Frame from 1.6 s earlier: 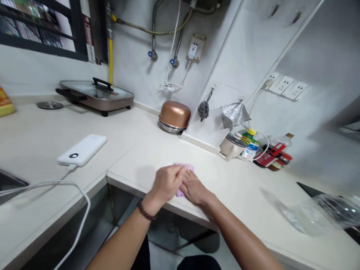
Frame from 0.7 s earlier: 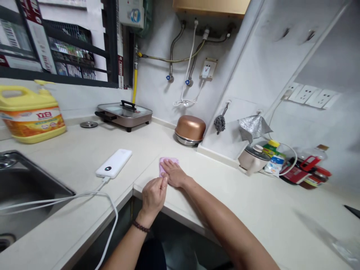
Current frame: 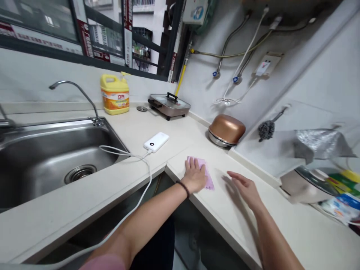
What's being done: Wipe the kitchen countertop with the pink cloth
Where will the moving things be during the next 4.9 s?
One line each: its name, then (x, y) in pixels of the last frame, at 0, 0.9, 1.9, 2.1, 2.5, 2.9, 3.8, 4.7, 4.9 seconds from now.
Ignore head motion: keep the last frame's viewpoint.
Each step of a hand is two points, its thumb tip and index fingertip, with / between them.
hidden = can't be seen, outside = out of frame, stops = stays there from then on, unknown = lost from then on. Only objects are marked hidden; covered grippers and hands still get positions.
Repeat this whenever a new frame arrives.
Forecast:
pink cloth: (201, 173) (181, 166) (207, 147) (205, 144) (211, 151) (233, 170) (188, 145) (219, 156) (210, 147)
left hand: (206, 176)/(203, 165) (187, 169)/(182, 157) (213, 149)/(209, 142) (211, 146)/(206, 139) (218, 155)/(213, 146) (242, 187)/(242, 173) (196, 147)/(188, 140) (224, 160)/(221, 151) (216, 150)/(211, 143)
right hand: (231, 179)/(226, 174) (236, 184)/(233, 180) (232, 187)/(230, 183) unknown

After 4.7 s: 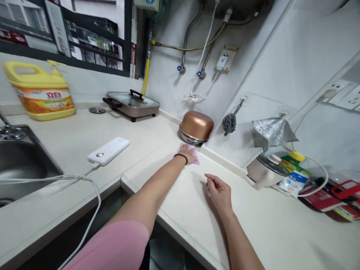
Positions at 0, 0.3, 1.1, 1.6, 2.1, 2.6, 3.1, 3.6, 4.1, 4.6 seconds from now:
pink cloth: (191, 155) (182, 146) (192, 153) (185, 149) (171, 152) (180, 187) (145, 171) (208, 218) (148, 172) (199, 208)
left hand: (196, 158)/(193, 149) (187, 149)/(183, 141) (196, 158)/(198, 150) (188, 153)/(189, 145) (177, 157)/(176, 147) (186, 197)/(188, 178) (153, 177)/(151, 162) (219, 234)/(216, 206) (155, 178)/(154, 163) (209, 222)/(207, 196)
right hand: (208, 180)/(205, 176) (208, 181)/(204, 178) (205, 180)/(200, 177) (207, 180)/(203, 177) (207, 179)/(203, 175) (212, 180)/(208, 177) (211, 180)/(208, 176) (218, 179)/(216, 174) (220, 177)/(217, 173) (222, 177)/(219, 173)

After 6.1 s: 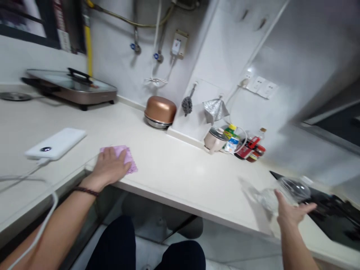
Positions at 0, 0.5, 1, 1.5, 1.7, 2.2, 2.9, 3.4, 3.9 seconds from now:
pink cloth: (119, 159) (118, 160) (119, 160) (128, 153) (137, 152) (181, 163) (140, 131) (166, 142) (197, 152)
clear plastic bottle: (283, 195) (220, 160) (160, 150) (223, 163) (235, 169) (244, 173) stops
left hand: (129, 163)/(124, 151) (129, 163)/(122, 150) (129, 163)/(122, 150) (137, 156)/(130, 145) (147, 155)/(140, 144) (188, 169)/(186, 157) (148, 133)/(142, 126) (173, 145)/(169, 137) (203, 158)/(202, 151)

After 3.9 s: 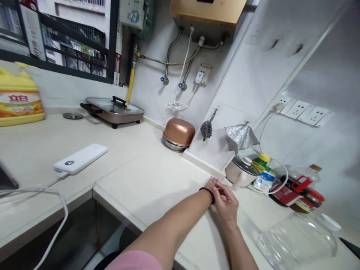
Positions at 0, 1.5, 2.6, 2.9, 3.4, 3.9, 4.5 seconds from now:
pink cloth: (217, 186) (207, 216) (186, 220) (205, 215) (196, 213) (205, 208) (211, 188)
left hand: (225, 196)/(223, 185) (216, 232)/(213, 206) (195, 236)/(195, 207) (215, 231)/(212, 207) (193, 170)/(194, 180) (204, 179)/(204, 194) (193, 169)/(195, 179)
right hand: (215, 189)/(215, 184) (217, 190)/(218, 186) (215, 189)/(215, 185) (217, 190)/(216, 186) (193, 199)/(196, 203) (205, 199)/(205, 198) (209, 184)/(210, 180)

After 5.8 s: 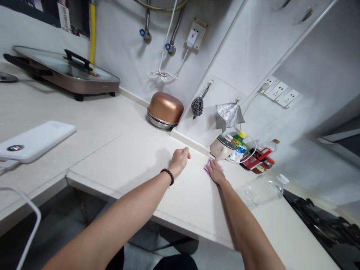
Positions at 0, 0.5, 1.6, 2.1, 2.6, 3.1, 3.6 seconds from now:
pink cloth: (212, 167) (217, 206) (194, 188) (201, 159) (184, 155) (211, 181) (236, 225)
left hand: (188, 150)/(189, 160) (188, 150)/(189, 160) (183, 143)/(184, 150) (189, 146)/(190, 155) (184, 144)/(185, 154) (182, 144)/(183, 154) (183, 147)/(184, 156)
right hand: (208, 166)/(210, 161) (214, 212)/(212, 193) (190, 193)/(188, 176) (190, 155)/(189, 150) (169, 162)/(168, 150) (205, 181)/(205, 170) (231, 229)/(228, 208)

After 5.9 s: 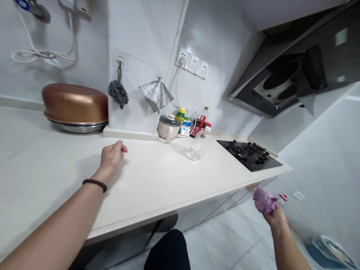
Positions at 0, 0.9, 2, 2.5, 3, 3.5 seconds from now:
pink cloth: (264, 201) (206, 180) (176, 174) (173, 154) (160, 182) (152, 155)
left hand: (122, 142)/(125, 151) (121, 143)/(124, 151) (129, 147)/(131, 158) (129, 146)/(131, 158) (132, 148)/(135, 160) (135, 149)/(138, 159)
right hand: (269, 193)/(263, 189) (201, 180)/(201, 172) (170, 181)/(167, 168) (166, 157)/(167, 150) (158, 193)/(153, 174) (145, 158)/(147, 149)

